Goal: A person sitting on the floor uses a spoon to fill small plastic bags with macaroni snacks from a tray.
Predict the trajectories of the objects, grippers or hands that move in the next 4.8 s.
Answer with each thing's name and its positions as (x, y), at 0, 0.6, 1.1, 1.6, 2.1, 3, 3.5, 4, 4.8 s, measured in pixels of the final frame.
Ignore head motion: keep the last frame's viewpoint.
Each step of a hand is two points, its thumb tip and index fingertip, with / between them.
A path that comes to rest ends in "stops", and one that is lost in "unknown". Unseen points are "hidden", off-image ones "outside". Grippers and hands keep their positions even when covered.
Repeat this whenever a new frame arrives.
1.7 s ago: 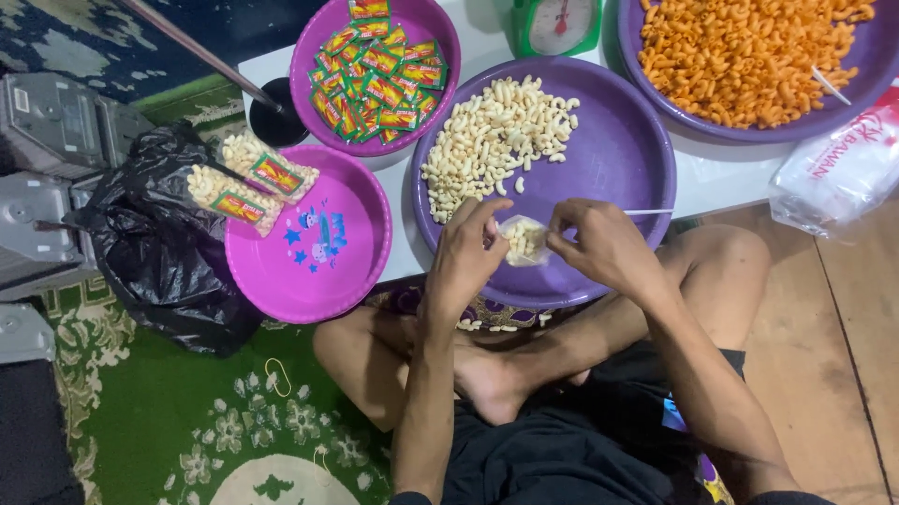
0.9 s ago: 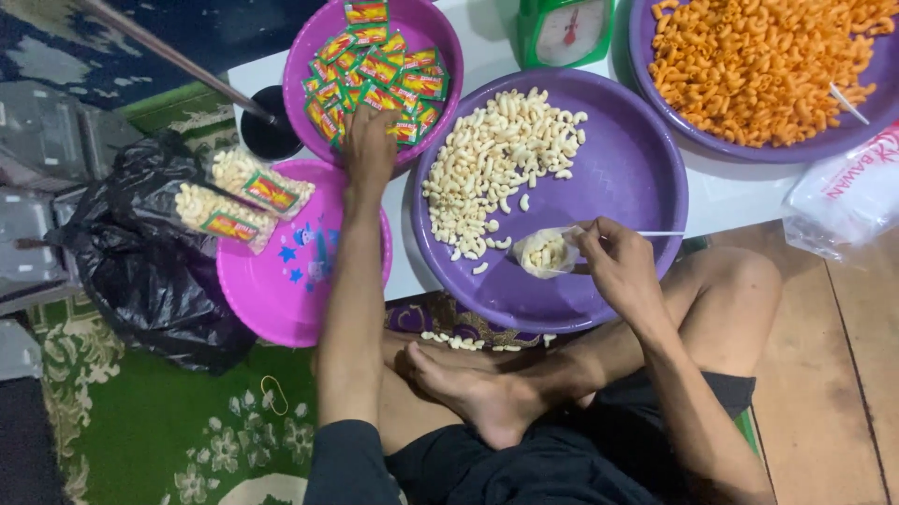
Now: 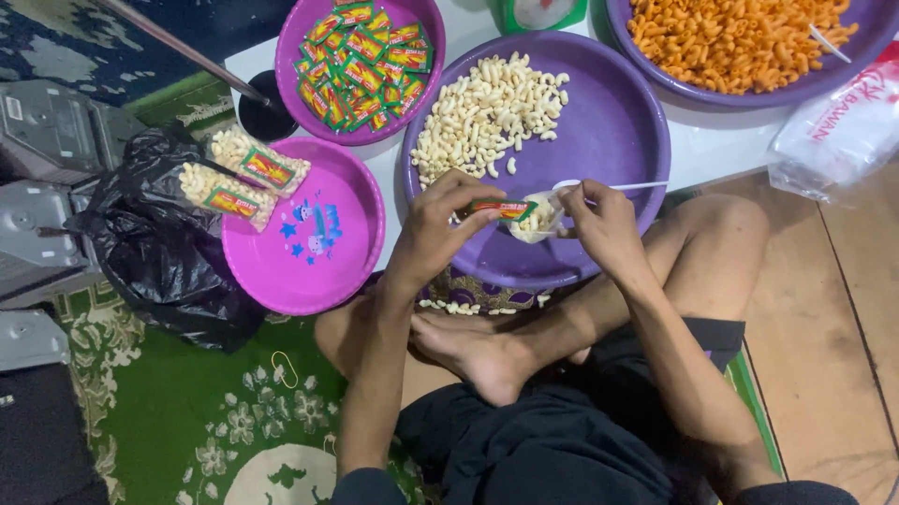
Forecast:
green and orange seasoning sachet: (503, 210) (550, 215) (529, 222) (544, 237) (542, 235) (534, 233) (552, 224) (558, 218) (532, 221)
left hand: (498, 212)/(506, 193) (542, 217)/(554, 205) (520, 215)/(530, 213) (544, 235)/(546, 236) (539, 224)/(539, 226) (531, 245)/(531, 230) (535, 227)/(504, 219) (528, 241)/(524, 249) (513, 224)/(519, 240)
right hand: (559, 193)/(562, 216) (564, 198)/(563, 215) (565, 199)/(565, 218) (564, 207)/(566, 226) (563, 207)/(565, 227) (546, 241)/(552, 228) (559, 224)/(573, 225) (568, 219)/(580, 219) (538, 234)/(545, 231)

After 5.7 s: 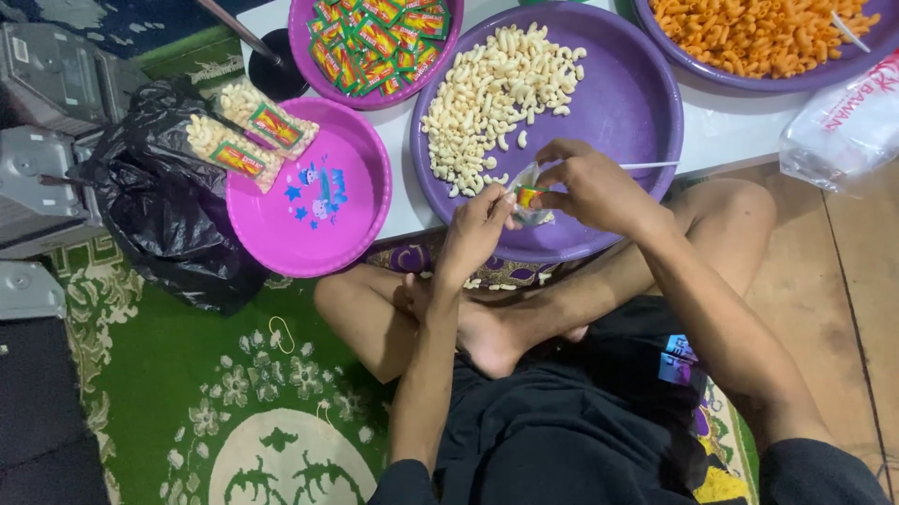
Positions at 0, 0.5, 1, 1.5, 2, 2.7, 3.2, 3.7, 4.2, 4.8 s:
small clear plastic bag of macaroni: (528, 198) (521, 212) (519, 209) (517, 212) (515, 212) (512, 217) (519, 212) (525, 214) stops
left hand: (512, 197)/(517, 213) (513, 194)/(512, 217) (507, 211)/(505, 228) (498, 205)/(502, 221) (499, 208)/(503, 221) (500, 203)/(508, 219) (517, 222)/(506, 192) (527, 233)/(510, 196) (528, 231)/(515, 196) (520, 210)/(518, 226)
right hand: (538, 203)/(537, 194) (531, 199)/(537, 201) (531, 204)/(536, 203) (526, 200)/(533, 199) (523, 195)/(530, 201) (513, 205)/(512, 201) (528, 197)/(534, 197) (527, 203)/(538, 205) (529, 209)/(544, 204) (533, 212)/(544, 217)

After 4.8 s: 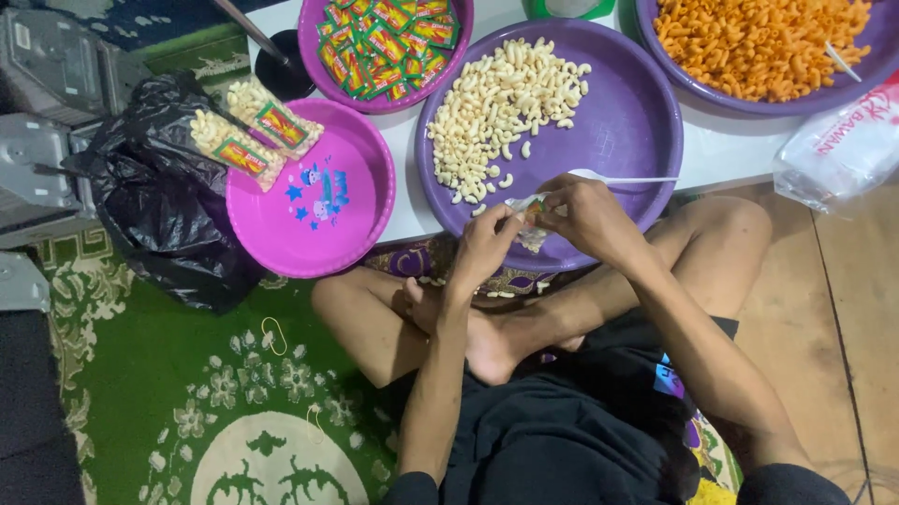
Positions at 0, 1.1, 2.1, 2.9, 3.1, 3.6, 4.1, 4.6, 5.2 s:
small clear plastic bag of macaroni: (530, 224) (525, 222) (520, 226) (517, 218) (512, 214) (512, 211) (513, 212) (513, 213) (518, 221)
left hand: (523, 217)/(521, 232) (517, 215)/(522, 233) (511, 214)/(516, 232) (510, 215)/(516, 230) (498, 212)/(504, 227) (495, 218)/(495, 237) (494, 227)/(483, 233) (490, 221)/(483, 221) (496, 235)/(492, 224)
right hand: (538, 219)/(548, 224) (530, 224)/(531, 224) (523, 221)/(521, 214) (525, 226)/(516, 224) (531, 230)/(524, 223) (541, 207)/(536, 182) (541, 212)/(535, 191) (541, 213)/(535, 199) (549, 214)/(540, 196)

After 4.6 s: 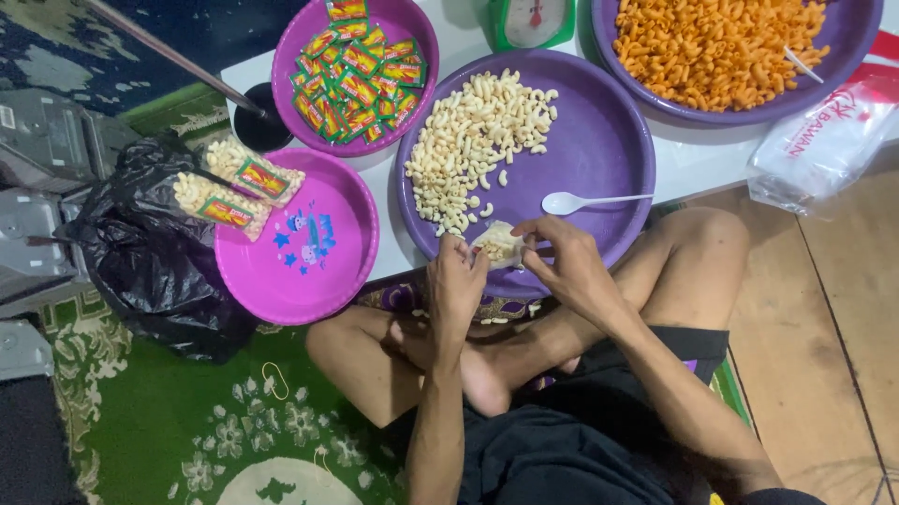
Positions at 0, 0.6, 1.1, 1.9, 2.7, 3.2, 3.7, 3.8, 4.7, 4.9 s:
white plastic spoon: (597, 201) (597, 201) (595, 203) (587, 134) (559, 161) (566, 172) (551, 220) (535, 234) (572, 181) (530, 161)
left hand: (476, 255)/(469, 255) (484, 269)/(478, 258) (474, 256)/(475, 257) (485, 253)/(487, 242) (479, 253)/(483, 233) (478, 258)/(490, 234) (485, 257)/(489, 227) (478, 255)/(487, 230) (470, 254)/(482, 240) (472, 258)/(485, 241)
right hand: (523, 247)/(517, 233) (531, 247)/(521, 230) (621, 201)/(615, 193) (611, 127)/(596, 139) (595, 155)/(577, 156) (602, 161)/(583, 166) (576, 204)/(564, 217) (545, 231)/(547, 244) (600, 153)/(591, 175) (554, 152)/(541, 158)

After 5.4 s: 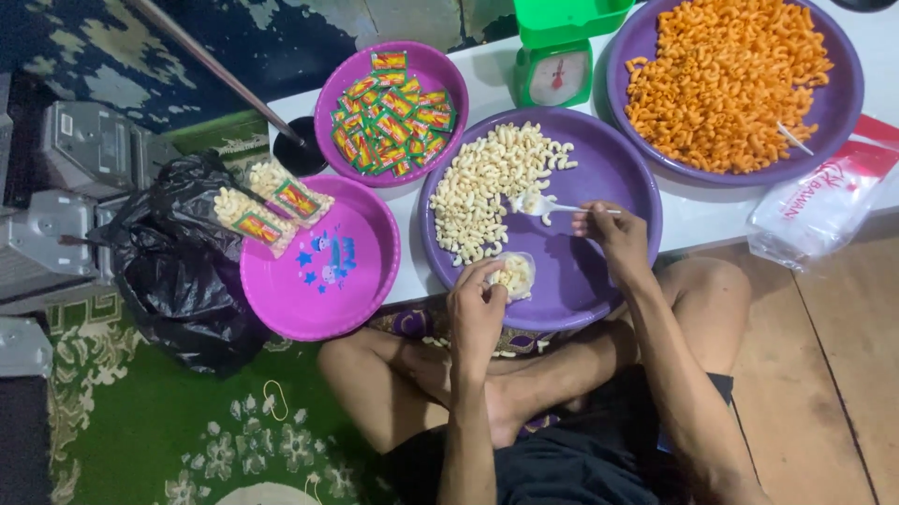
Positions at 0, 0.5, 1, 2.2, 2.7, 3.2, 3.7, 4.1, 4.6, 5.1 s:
white plastic spoon: (565, 208) (580, 214) (554, 266) (611, 228) (531, 199) (583, 212) (537, 206) (563, 208) (572, 209) (583, 211)
right hand: (600, 203)/(584, 206) (618, 207)/(599, 211) (568, 274)/(554, 272) (642, 206)/(628, 237) (555, 192)/(540, 196) (615, 205)/(599, 210) (550, 200)/(539, 204) (594, 204)/(580, 206) (600, 206)/(585, 207) (620, 207)/(604, 210)

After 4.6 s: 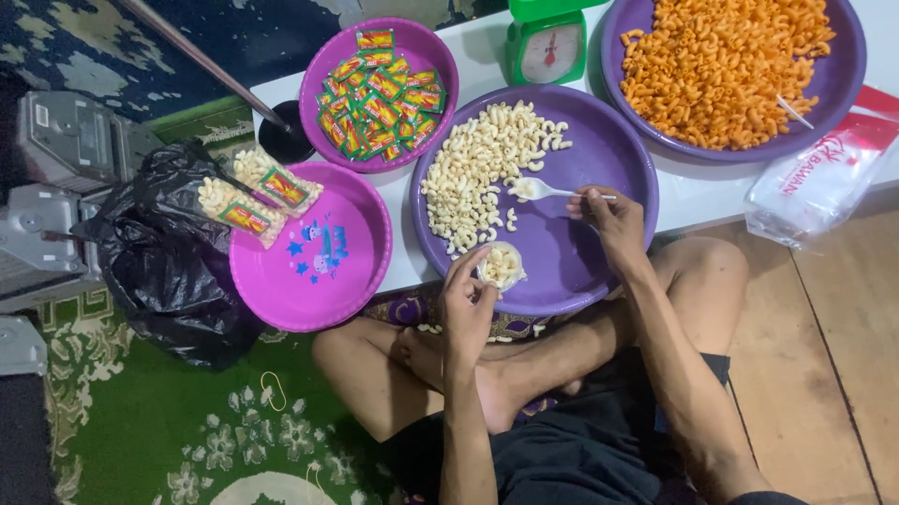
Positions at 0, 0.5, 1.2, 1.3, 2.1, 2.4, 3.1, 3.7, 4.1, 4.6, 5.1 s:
small clear plastic bag of macaroni: (500, 267) (501, 266) (503, 267) (503, 270) (505, 271) (502, 273) (508, 271) (508, 272) (507, 273) (490, 280) (460, 276)
white plastic spoon: (565, 194) (576, 196) (538, 260) (551, 251) (544, 212) (526, 185) (565, 193) (559, 248) (549, 259) (564, 222) (499, 213)
left hand: (491, 287)/(489, 247) (491, 289)/(488, 247) (496, 289)/(497, 247) (493, 288)/(495, 250) (487, 288)/(499, 257) (488, 288)/(496, 256) (496, 289)/(498, 252) (498, 287)/(495, 247) (499, 292)/(497, 249) (472, 286)/(479, 254) (438, 281)/(441, 251)
right hand: (593, 191)/(578, 192) (614, 192)/(597, 195) (556, 253)/(552, 262) (571, 244)/(560, 255) (563, 188)/(554, 209) (558, 174)/(542, 180) (597, 189)/(580, 192) (578, 250)/(567, 252) (566, 254)/(560, 265) (586, 191)/(582, 213) (523, 198)/(514, 208)

